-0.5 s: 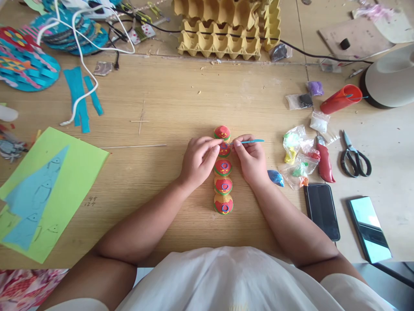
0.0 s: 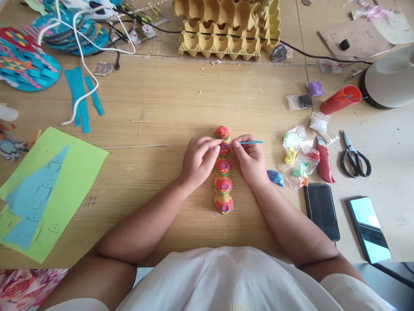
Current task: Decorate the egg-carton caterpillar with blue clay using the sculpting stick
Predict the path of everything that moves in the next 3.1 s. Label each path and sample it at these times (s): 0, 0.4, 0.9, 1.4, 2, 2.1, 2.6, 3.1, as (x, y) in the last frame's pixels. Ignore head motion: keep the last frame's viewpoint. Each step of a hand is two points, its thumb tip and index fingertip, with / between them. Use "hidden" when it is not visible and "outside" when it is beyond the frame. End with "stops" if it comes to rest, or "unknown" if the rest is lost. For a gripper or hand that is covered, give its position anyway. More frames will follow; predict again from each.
blue sculpting stick: (247, 143) (249, 142) (249, 142) (249, 143) (254, 144) (257, 144) (253, 157) (247, 161)
left hand: (219, 146)/(224, 142) (218, 146)/(224, 141) (218, 146)/(223, 141) (215, 146)/(221, 142) (211, 145)/(220, 148) (212, 146)/(220, 148) (215, 151)/(222, 151) (217, 153)/(224, 148)
right hand: (233, 141)/(235, 144) (235, 139)/(236, 142) (236, 140)/(236, 143) (235, 140)/(236, 143) (243, 139)/(234, 142) (246, 138)/(236, 140) (241, 151)/(233, 150) (235, 154)/(228, 150)

